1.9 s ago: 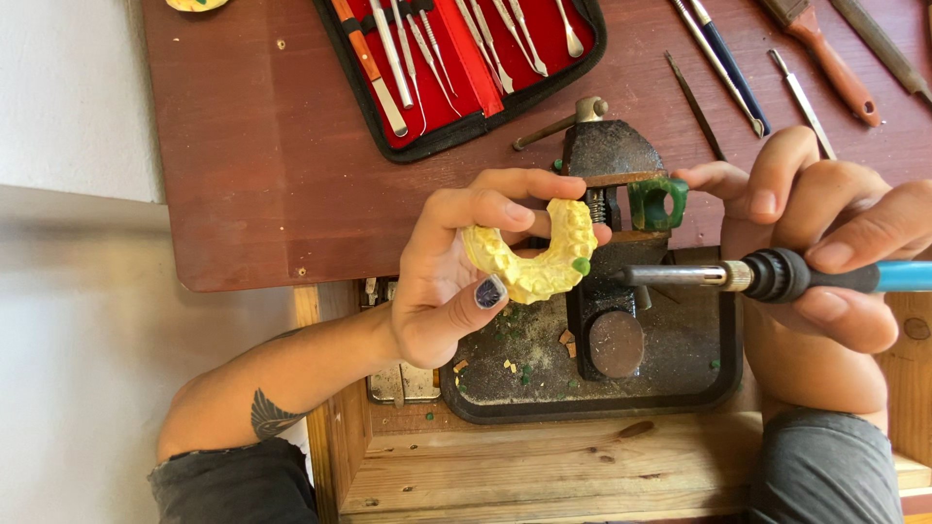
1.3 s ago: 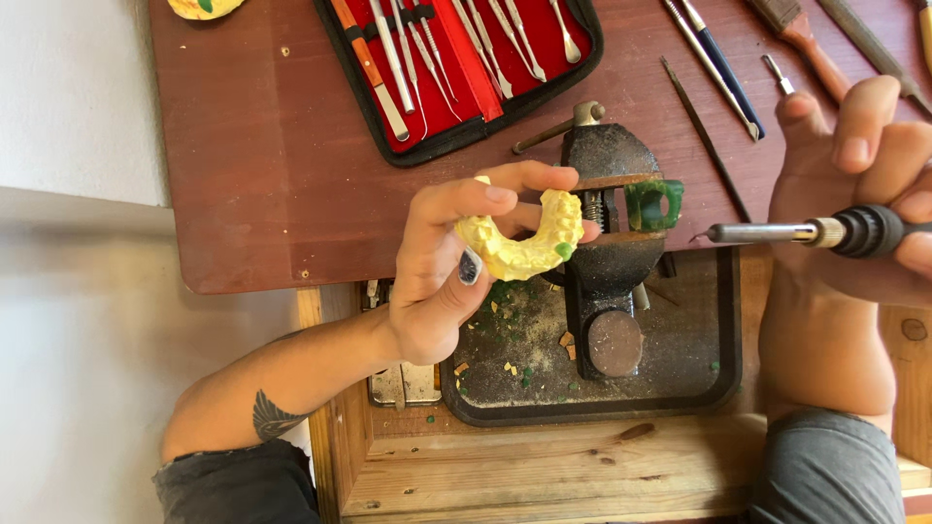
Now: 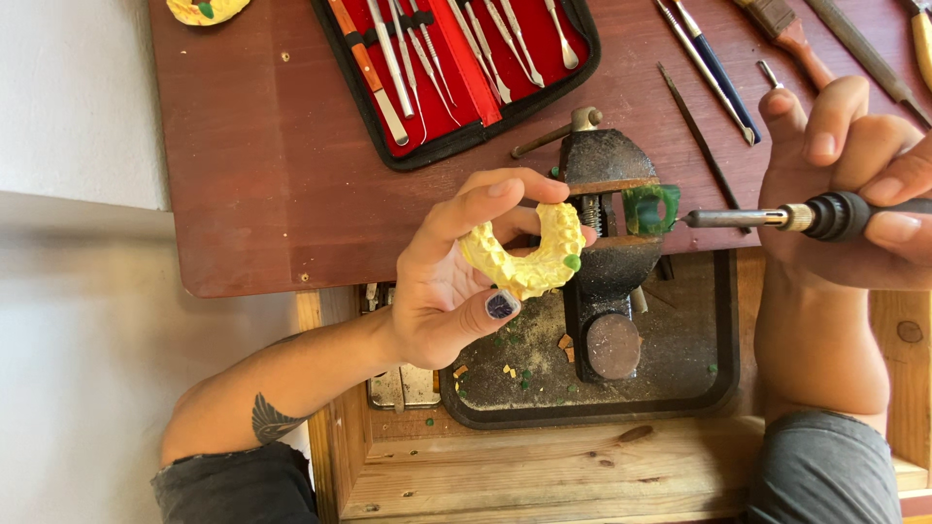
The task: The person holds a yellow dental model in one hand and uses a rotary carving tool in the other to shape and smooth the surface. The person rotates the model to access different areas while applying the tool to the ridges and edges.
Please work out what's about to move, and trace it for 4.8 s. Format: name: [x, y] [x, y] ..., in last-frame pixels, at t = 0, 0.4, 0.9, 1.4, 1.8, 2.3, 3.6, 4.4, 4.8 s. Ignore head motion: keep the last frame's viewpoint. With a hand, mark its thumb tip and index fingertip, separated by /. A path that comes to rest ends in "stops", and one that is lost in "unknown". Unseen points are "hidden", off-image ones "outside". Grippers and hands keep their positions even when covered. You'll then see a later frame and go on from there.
yellow dental model: [534, 268] [534, 270] [534, 269] [534, 267] [532, 268] [534, 267] [547, 281] stops
blue-handled electric carving pen: [830, 217] [763, 282] [748, 271] [750, 273] [749, 272] [748, 267] [766, 263] [758, 264] [757, 263]
left hand: [501, 297]/[512, 194] [504, 303]/[515, 197] [502, 295]/[515, 187] [505, 296]/[518, 187] [505, 298]/[517, 185] [505, 296]/[518, 187] [515, 312]/[543, 262] [526, 322]/[543, 270] [522, 319]/[542, 270]
right hand: [884, 220]/[879, 203] [801, 305]/[815, 266] [779, 296]/[808, 267] [777, 294]/[808, 267] [777, 294]/[806, 269] [775, 288]/[810, 264] [806, 288]/[824, 263] [798, 282]/[820, 259] [796, 284]/[818, 261]

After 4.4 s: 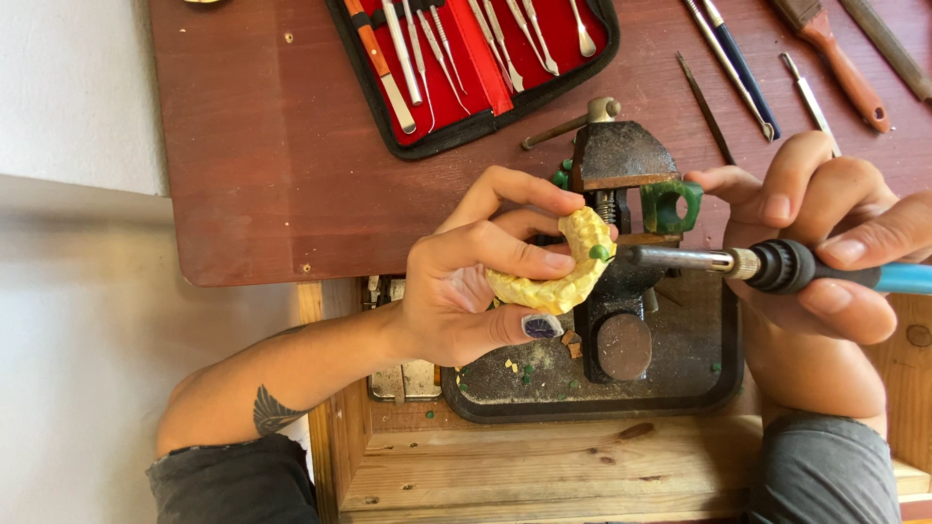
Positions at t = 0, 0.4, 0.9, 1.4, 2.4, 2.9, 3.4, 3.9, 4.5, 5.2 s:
left hand: [538, 322]/[557, 269] [534, 319]/[557, 269] [534, 320]/[557, 269] [536, 321]/[555, 268] [530, 319]/[557, 267] [504, 290]/[547, 258] stops
right hand: [822, 287]/[848, 264] [820, 289]/[846, 266] [822, 288]/[844, 265] [824, 291]/[851, 266] [833, 290]/[852, 264] [827, 288]/[841, 252] [809, 283]/[830, 258] stops

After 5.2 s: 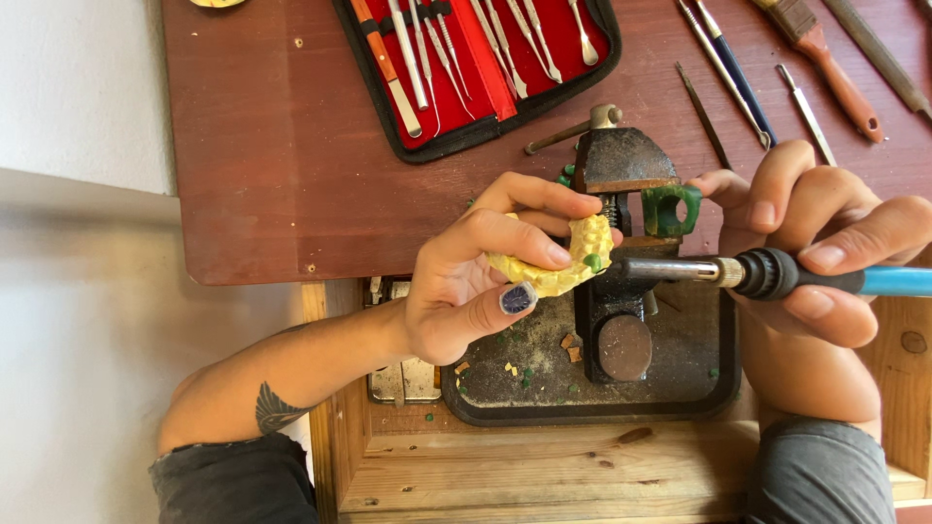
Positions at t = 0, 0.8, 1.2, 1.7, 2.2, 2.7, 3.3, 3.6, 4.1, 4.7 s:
yellow dental model: [569, 269] [568, 269] [567, 269] [573, 274] [573, 276] [590, 288] [596, 276] stops
blue-handled electric carving pen: [766, 274] [768, 274] [775, 274] [768, 276] [782, 270] [854, 184] [844, 194] [837, 200] [838, 197] [841, 231]
left hand: [515, 294]/[558, 259] [517, 293]/[555, 259] [515, 293]/[557, 263] [514, 301]/[557, 275] [513, 304]/[556, 278] [559, 324]/[566, 316] [574, 309]/[566, 291] [573, 306]/[566, 293] [573, 307]/[568, 290] [567, 304]/[563, 282]
right hand: [802, 293]/[830, 266] [804, 292]/[828, 266] [816, 293]/[837, 265] [807, 296]/[828, 269] [822, 293]/[843, 262] [903, 186]/[895, 166] [893, 191]/[891, 170] [884, 195]/[882, 174] [887, 191]/[882, 174] [884, 235]/[886, 210]

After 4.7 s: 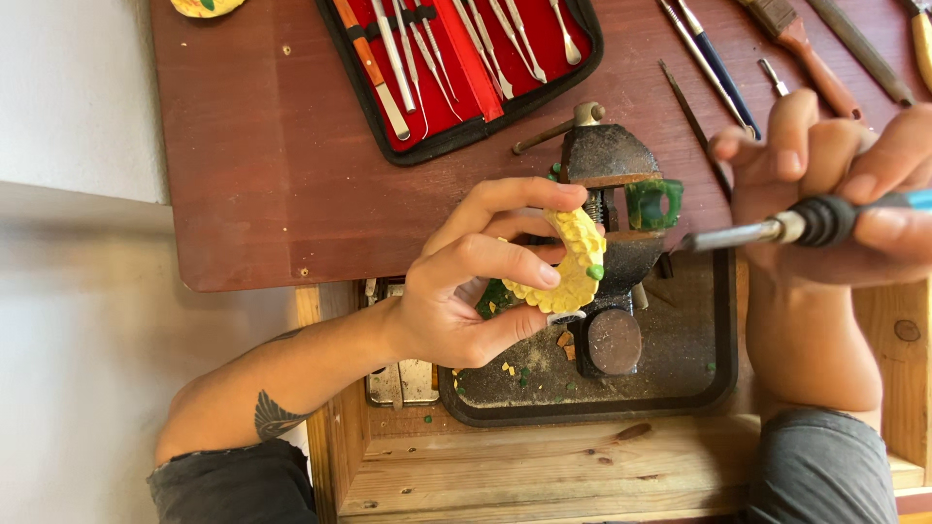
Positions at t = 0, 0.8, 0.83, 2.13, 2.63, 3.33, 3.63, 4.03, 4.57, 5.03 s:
yellow dental model: [574, 274] [559, 279] [558, 279] [570, 271] [572, 271] [570, 269] [569, 270] [567, 269] [571, 272] [545, 262]
blue-handled electric carving pen: [820, 221] [769, 276] [770, 276] [767, 271] [765, 269] [769, 270] [769, 270] [774, 262] [763, 272] [844, 220]
left hand: [553, 301]/[546, 279] [555, 299]/[546, 310] [556, 299]/[546, 309] [563, 291]/[541, 259] [563, 293]/[540, 261] [562, 292]/[538, 259] [562, 290]/[538, 261] [559, 290]/[537, 257] [552, 279]/[541, 271] [542, 280]/[513, 207]
right hand: [862, 224]/[863, 199] [819, 294]/[817, 264] [818, 295]/[815, 265] [815, 295]/[819, 265] [813, 291]/[817, 261] [818, 291]/[819, 261] [820, 289]/[817, 263] [825, 278]/[822, 252] [810, 287]/[816, 257] [895, 224]/[880, 220]

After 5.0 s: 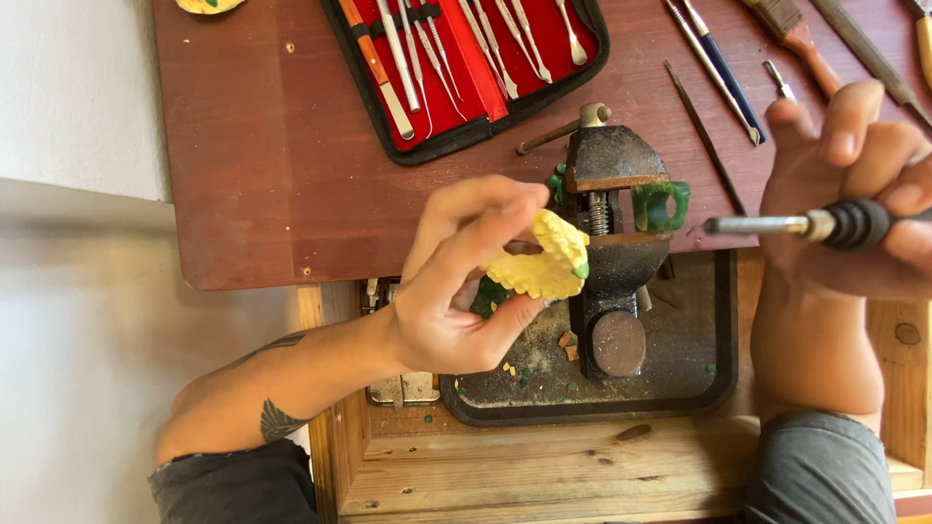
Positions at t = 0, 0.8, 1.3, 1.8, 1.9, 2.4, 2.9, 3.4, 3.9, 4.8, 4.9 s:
yellow dental model: [550, 263] [512, 238] [525, 265] [564, 303] [565, 302] [561, 295] [549, 292] stops
blue-handled electric carving pen: [849, 224] [834, 204] [836, 206] [773, 291] [766, 289] [751, 284] stops
left hand: [546, 281]/[520, 208] [471, 263]/[462, 234] [505, 320]/[496, 269] [568, 371]/[530, 291] [571, 373]/[527, 289] [555, 368]/[533, 284] [498, 331]/[535, 282] [509, 344]/[539, 287] stops
right hand: [900, 228]/[885, 224] [885, 204]/[885, 187] [887, 206]/[886, 188] [824, 310]/[833, 269] [814, 307]/[827, 268] [794, 304]/[814, 271] [804, 305]/[819, 270] [807, 305]/[817, 271] [795, 301]/[815, 271] stops

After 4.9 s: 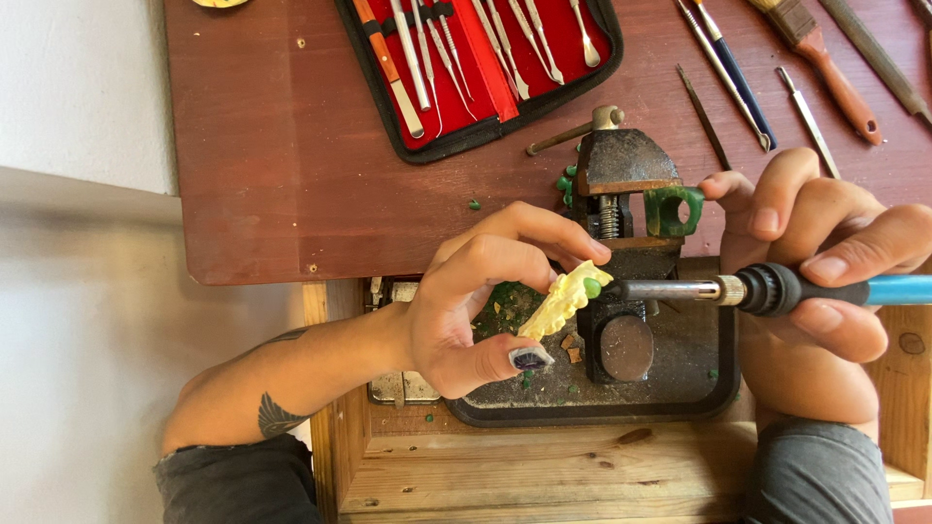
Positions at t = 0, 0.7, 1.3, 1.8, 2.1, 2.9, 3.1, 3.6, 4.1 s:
yellow dental model: [565, 300] [565, 301] [565, 303] [566, 302] [565, 302] [566, 309] [571, 319] stops
left hand: [523, 346]/[552, 288] [523, 348]/[552, 290] [523, 348]/[553, 290] [523, 348]/[553, 290] [523, 348]/[553, 290] [544, 371]/[546, 273] [563, 396]/[554, 277] [586, 404]/[549, 290] [587, 408]/[549, 295]
right hand: [812, 307]/[830, 280] [813, 306]/[830, 279] [816, 307]/[833, 276] [816, 304]/[833, 278] [816, 303]/[834, 275] [820, 311]/[837, 281] [820, 315]/[834, 283] [811, 323]/[818, 293] [794, 326]/[816, 293]

